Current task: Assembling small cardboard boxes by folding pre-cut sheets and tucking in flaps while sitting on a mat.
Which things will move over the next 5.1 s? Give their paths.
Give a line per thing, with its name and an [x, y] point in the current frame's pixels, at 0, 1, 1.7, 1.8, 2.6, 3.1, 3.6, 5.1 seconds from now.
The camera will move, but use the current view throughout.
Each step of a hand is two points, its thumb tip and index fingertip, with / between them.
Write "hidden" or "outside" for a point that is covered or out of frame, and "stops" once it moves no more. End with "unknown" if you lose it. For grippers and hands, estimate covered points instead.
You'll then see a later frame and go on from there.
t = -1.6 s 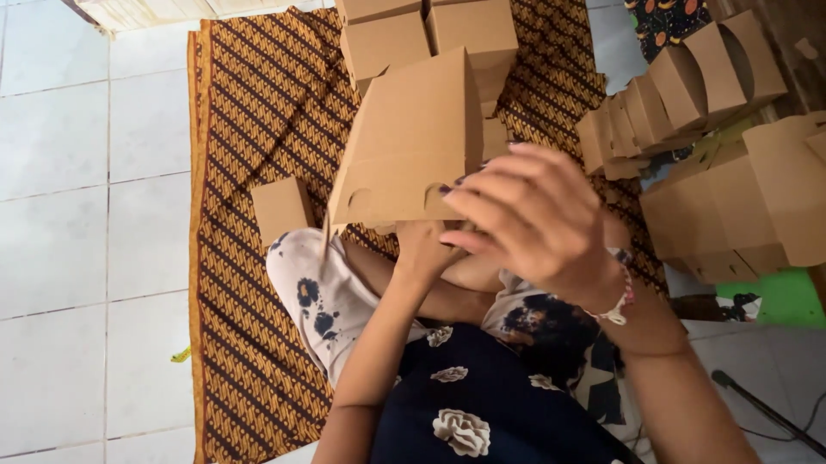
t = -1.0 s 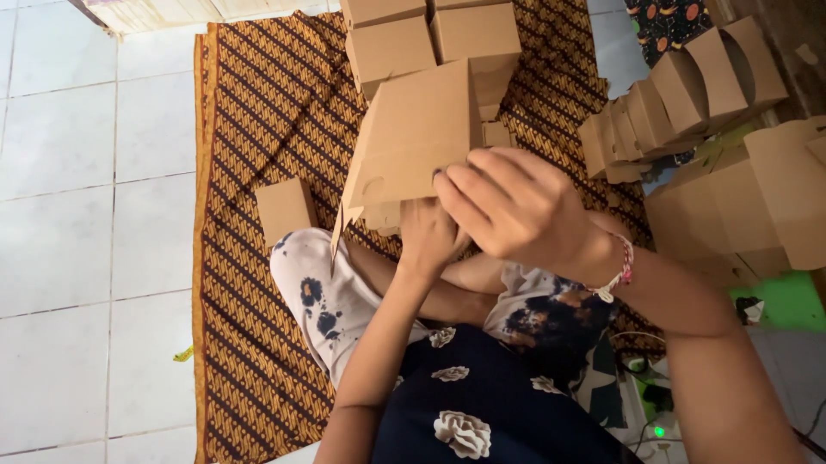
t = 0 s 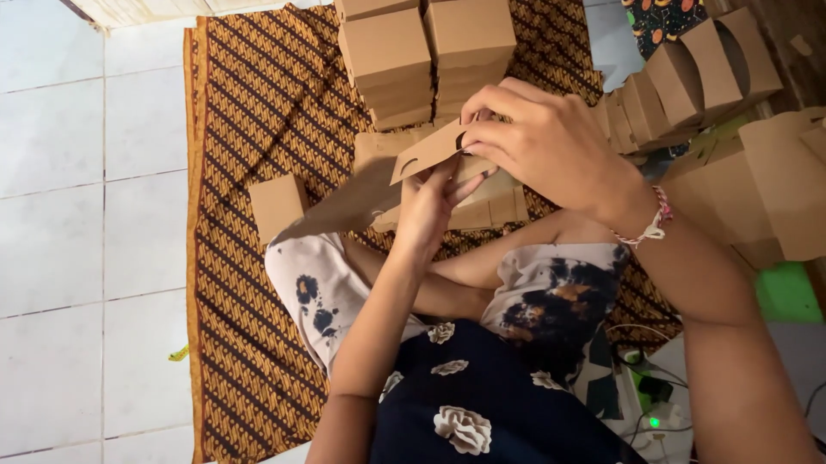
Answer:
brown pre-cut cardboard box: [407, 174] [408, 172] [408, 171] [408, 171] [400, 156] [403, 172] [420, 188] [448, 116]
left hand: [449, 159]/[460, 146] [448, 161]/[458, 144] [451, 167]/[456, 148] [452, 168]/[458, 150] [426, 147]/[444, 137] [433, 148]/[467, 138] [408, 142]/[473, 157] [446, 134]/[439, 127]
right hand: [475, 137]/[477, 137] [474, 142]/[476, 142] [477, 134]/[473, 131] [479, 133]/[473, 133] [481, 143]/[483, 142] [448, 157]/[444, 149] [454, 148]/[457, 147] [498, 88]/[499, 81]

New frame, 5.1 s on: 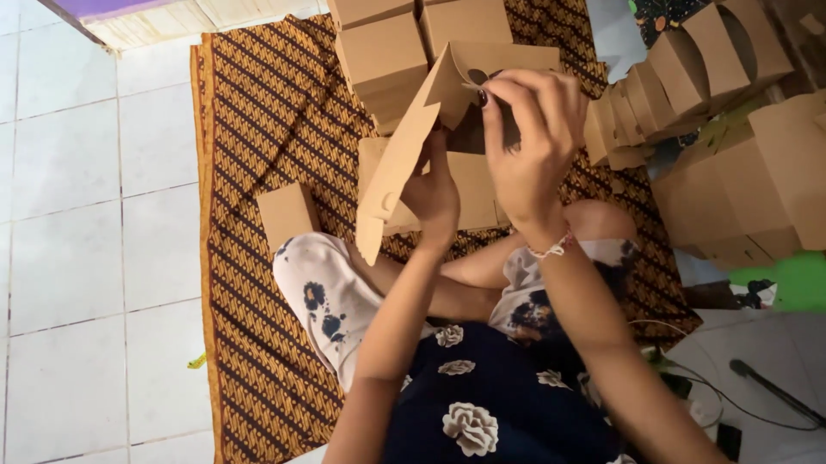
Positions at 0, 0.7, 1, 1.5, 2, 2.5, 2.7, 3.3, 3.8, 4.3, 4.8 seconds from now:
brown pre-cut cardboard box: [439, 122] [433, 146] [429, 151] [427, 151] [424, 153] [423, 153] [421, 150] [414, 144] [411, 147] [413, 149] [446, 166]
left hand: [439, 140]/[432, 132] [466, 159]/[459, 129] [459, 158]/[458, 134] [453, 152]/[460, 132] [456, 152]/[461, 133] [459, 153]/[461, 134] [460, 154]/[462, 135] [440, 129]/[426, 130] [458, 139]/[445, 138] [471, 152]/[464, 160] [413, 140]/[436, 137]
right hand: [484, 93]/[484, 86] [483, 107]/[484, 97] [481, 109]/[484, 99] [470, 114]/[473, 104] [468, 119]/[470, 113] [466, 126]/[468, 119] [456, 125]/[459, 120] [462, 145]/[451, 139] [433, 189]/[422, 181] [413, 183]/[417, 181] [468, 111]/[471, 116]

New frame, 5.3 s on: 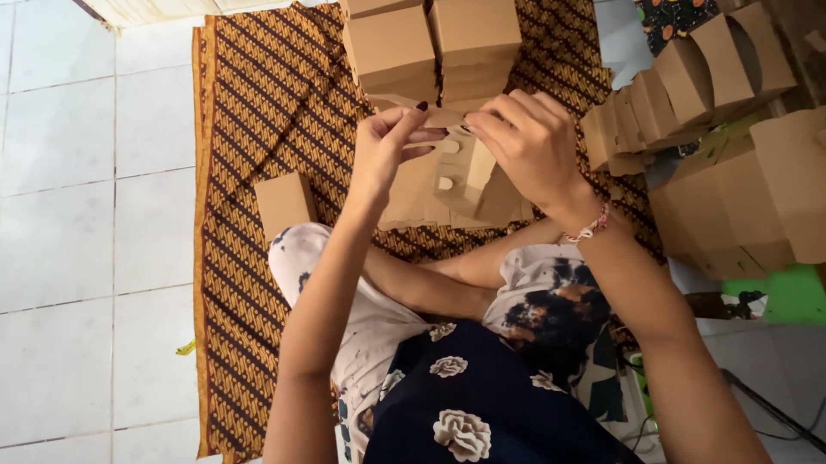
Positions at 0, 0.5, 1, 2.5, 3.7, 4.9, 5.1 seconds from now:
brown pre-cut cardboard box: [458, 148] [466, 126] [490, 119] [458, 124] [467, 118] [480, 131] [485, 132]
left hand: [420, 116]/[433, 123] [448, 109]/[450, 82] [500, 135]/[489, 101] [499, 144]/[488, 110] [488, 129]/[477, 106] [484, 131]/[438, 111] [489, 132]/[432, 111]
right hand: [473, 116]/[473, 121] [508, 79]/[513, 70] [528, 101]/[536, 93] [518, 117]/[520, 101] [513, 119]/[508, 109] [512, 124]/[509, 116] [511, 125]/[510, 119]

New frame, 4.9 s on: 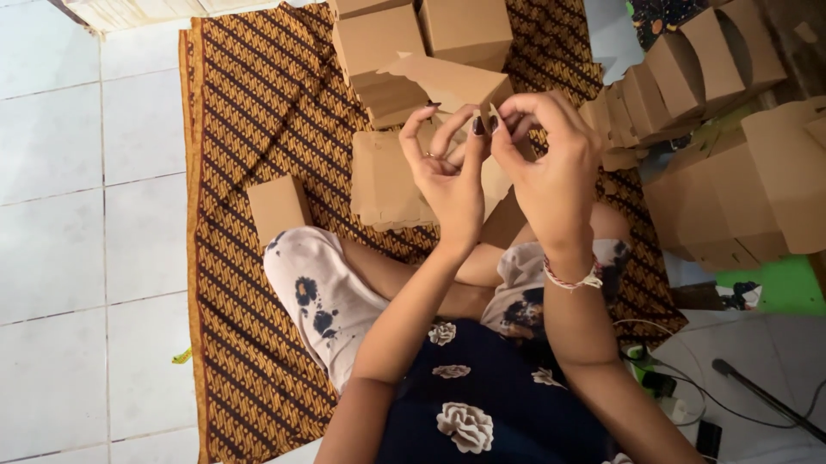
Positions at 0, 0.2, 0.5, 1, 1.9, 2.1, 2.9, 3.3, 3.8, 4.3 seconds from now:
brown pre-cut cardboard box: [471, 129] [476, 129] [482, 129] [485, 136] [479, 161] [495, 154] [519, 118] [506, 110] [459, 117] [461, 142]
left hand: [476, 129]/[429, 110] [480, 130]/[423, 109] [477, 130]/[422, 107] [487, 138]/[432, 115] [505, 158]/[467, 115] [471, 150]/[465, 119] [429, 169]/[429, 152] [411, 159]/[418, 124] [404, 149]/[399, 99] [424, 158]/[431, 110]
right hand: [503, 121]/[499, 113] [502, 122]/[501, 116] [497, 120]/[499, 121] [493, 123]/[507, 129] [534, 142]/[551, 137] [567, 125]/[577, 126] [645, 115]/[655, 114] [620, 117]/[628, 118] [511, 110]/[529, 73] [479, 98]/[458, 90]

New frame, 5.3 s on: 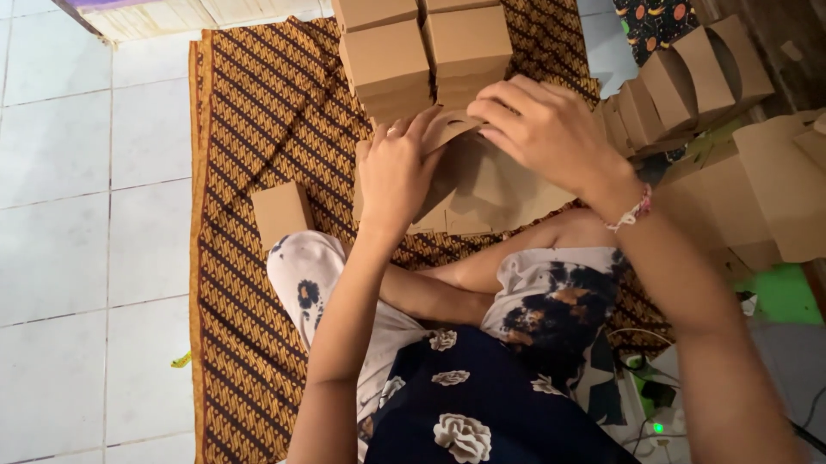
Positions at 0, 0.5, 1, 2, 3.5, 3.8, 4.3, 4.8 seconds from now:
brown pre-cut cardboard box: [471, 165] [477, 165] [461, 136] [456, 138] [454, 133] stops
left hand: [439, 148]/[433, 107] [455, 155]/[438, 98] [495, 153]/[480, 160] [457, 134]/[464, 123] [458, 128]/[473, 122] [459, 129]/[474, 125] [458, 135]/[469, 122] [471, 141]/[457, 121]
right hand: [487, 122]/[477, 107] [479, 121]/[478, 120] [481, 95]/[485, 95] [486, 100]/[495, 102] [489, 113]/[491, 111] [491, 118]/[493, 116] [493, 117]/[490, 108] [493, 142]/[505, 92]

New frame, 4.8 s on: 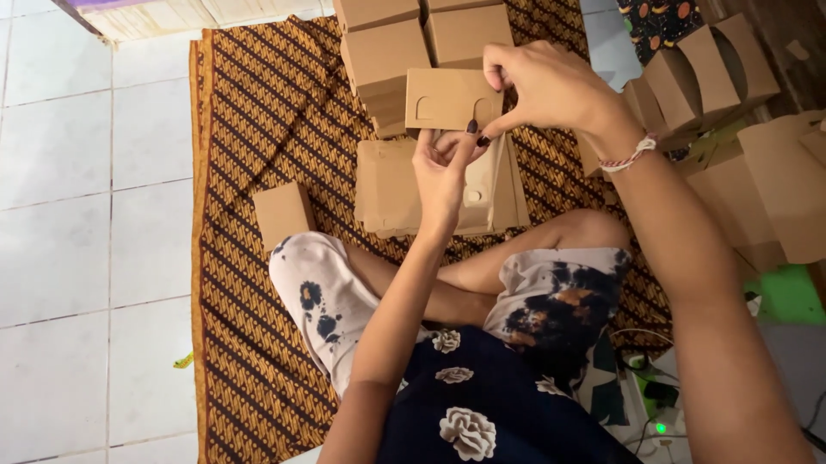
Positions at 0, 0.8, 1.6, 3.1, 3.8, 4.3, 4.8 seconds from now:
brown pre-cut cardboard box: [458, 126] [447, 126] [435, 130] [421, 131] [437, 146] [497, 152] [470, 163]
left hand: [471, 138]/[457, 118] [466, 134]/[468, 134] [456, 130]/[454, 128] [432, 122]/[413, 109] [444, 146]/[440, 136] [520, 162]/[515, 171] [506, 151]/[521, 156]
right hand: [494, 139]/[505, 89] [496, 97]/[503, 75] [516, 114]/[510, 103] [503, 138]/[514, 141] [513, 120]/[507, 131] [523, 132]/[524, 130] [504, 117]/[500, 122]

